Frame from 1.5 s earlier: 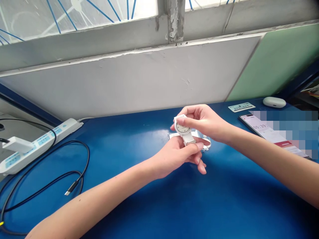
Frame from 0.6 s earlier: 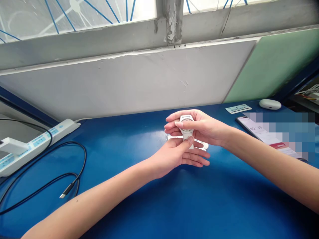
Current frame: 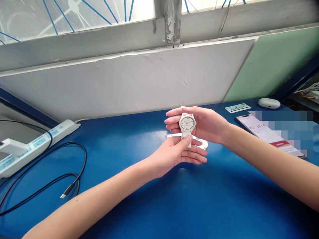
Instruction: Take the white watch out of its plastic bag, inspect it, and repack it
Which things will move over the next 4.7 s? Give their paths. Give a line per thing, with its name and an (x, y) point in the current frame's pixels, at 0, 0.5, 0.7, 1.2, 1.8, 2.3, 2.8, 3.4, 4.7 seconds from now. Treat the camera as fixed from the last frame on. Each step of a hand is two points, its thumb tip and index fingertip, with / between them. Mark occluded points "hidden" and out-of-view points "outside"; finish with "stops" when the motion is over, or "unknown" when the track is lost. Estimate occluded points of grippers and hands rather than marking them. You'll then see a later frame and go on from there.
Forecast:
white wristwatch: (187, 123) (189, 121) (189, 120) (196, 136) (200, 132) (204, 132) (202, 135) (198, 137) hidden
clear plastic bag with white label: (172, 136) (172, 136) (172, 136) (172, 136) (191, 143) (189, 140) (187, 139) (191, 142) (192, 142)
left hand: (197, 133)/(204, 146) (196, 130)/(200, 144) (193, 127)/(195, 139) (193, 140)/(198, 140) (194, 152)/(191, 132) (188, 146)/(185, 129) (187, 145)/(188, 133) (190, 149)/(190, 137) (190, 151)/(192, 136)
right hand: (180, 108)/(170, 115) (181, 109)/(173, 111) (182, 106)/(173, 109) (208, 141)/(199, 129) (212, 136)/(203, 130) (214, 135)/(208, 130) (215, 139)/(209, 133) (211, 141)/(202, 139) (204, 156)/(193, 132)

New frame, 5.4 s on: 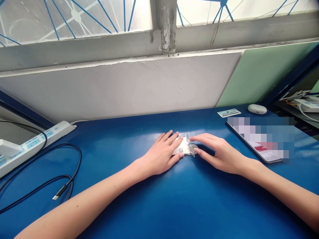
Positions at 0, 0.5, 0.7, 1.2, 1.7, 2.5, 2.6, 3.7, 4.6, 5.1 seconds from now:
clear plastic bag with white label: (184, 146) (184, 146) (184, 146) (184, 146) (183, 146) (183, 146) (183, 145) (186, 144) (192, 153) (191, 152)
left hand: (183, 155)/(185, 139) (183, 155)/(183, 138) (183, 155)/(183, 138) (183, 156)/(182, 139) (183, 155)/(184, 139) (183, 156)/(183, 139) (183, 155)/(183, 139) (182, 154)/(183, 131) (189, 176)/(186, 132) (188, 169)/(185, 140)
right hand: (197, 151)/(189, 141) (196, 149)/(189, 143) (193, 152)/(186, 143) (194, 149)/(185, 148) (191, 154)/(184, 153) (194, 150)/(186, 149) (194, 152)/(185, 149) (202, 141)/(194, 140) (197, 137)/(191, 136) (199, 158)/(190, 135)

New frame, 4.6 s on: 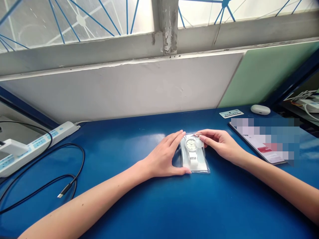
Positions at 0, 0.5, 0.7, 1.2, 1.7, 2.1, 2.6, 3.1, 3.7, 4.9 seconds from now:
white wristwatch: (192, 147) (191, 148) (190, 146) (189, 146) (189, 146) (185, 142) (190, 144) (190, 146) (191, 144) (190, 143)
clear plastic bag with white label: (194, 154) (193, 152) (191, 151) (191, 150) (191, 151) (184, 143) (187, 146) (186, 147) (188, 145) (189, 144)
left hand: (190, 177)/(188, 133) (190, 169)/(186, 140) (189, 167)/(185, 139) (188, 167)/(183, 138) (187, 167)/(183, 137) (175, 148)/(179, 135) (184, 157)/(182, 135) (184, 158)/(180, 137) (184, 159)/(176, 135) (180, 150)/(181, 139)
right hand: (199, 138)/(193, 136) (201, 158)/(191, 136) (204, 164)/(193, 133) (202, 164)/(192, 134) (198, 153)/(190, 132) (199, 144)/(190, 136) (199, 148)/(190, 133) (199, 158)/(190, 135) (202, 157)/(194, 134) (202, 147)/(194, 141)

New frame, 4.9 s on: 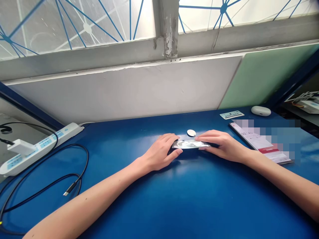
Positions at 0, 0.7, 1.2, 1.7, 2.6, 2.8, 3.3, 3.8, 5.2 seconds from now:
left hand: (181, 151)/(182, 140) (180, 153)/(180, 134) (182, 157)/(178, 137) (182, 155)/(179, 136) (181, 158)/(176, 137) (181, 157)/(176, 137) (181, 157)/(175, 135) (181, 156)/(176, 136) (181, 157)/(178, 137)
right hand: (203, 148)/(194, 142) (197, 144)/(192, 130) (200, 156)/(192, 133) stops

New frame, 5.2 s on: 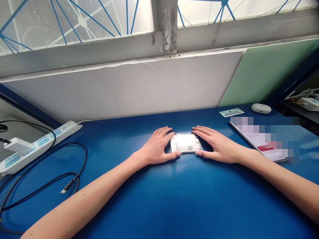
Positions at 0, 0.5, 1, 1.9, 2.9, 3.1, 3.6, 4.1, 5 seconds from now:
right hand: (198, 153)/(191, 132) (194, 148)/(189, 132) (199, 143)/(187, 133) (204, 139)/(194, 138) (198, 144)/(192, 136) (199, 144)/(192, 138) (197, 150)/(192, 144) (197, 149)/(193, 146) (197, 146)/(193, 145)

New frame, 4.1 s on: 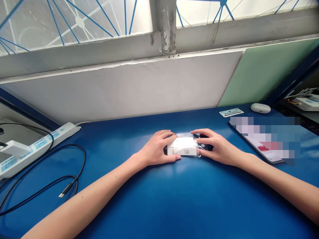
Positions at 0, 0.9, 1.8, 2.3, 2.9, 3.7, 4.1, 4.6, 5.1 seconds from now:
left hand: (181, 160)/(181, 140) (181, 159)/(179, 138) (179, 156)/(178, 138) (179, 156)/(177, 139) (179, 156)/(177, 138) (179, 156)/(178, 138) (179, 156)/(178, 139) (179, 155)/(177, 139) (177, 154)/(175, 138)
right hand: (198, 150)/(193, 147) (198, 147)/(193, 146) (198, 148)/(193, 143) (207, 132)/(210, 124) (198, 146)/(193, 141) (197, 147)/(193, 145) (197, 146)/(193, 144) (197, 147)/(192, 143) (198, 145)/(193, 141)

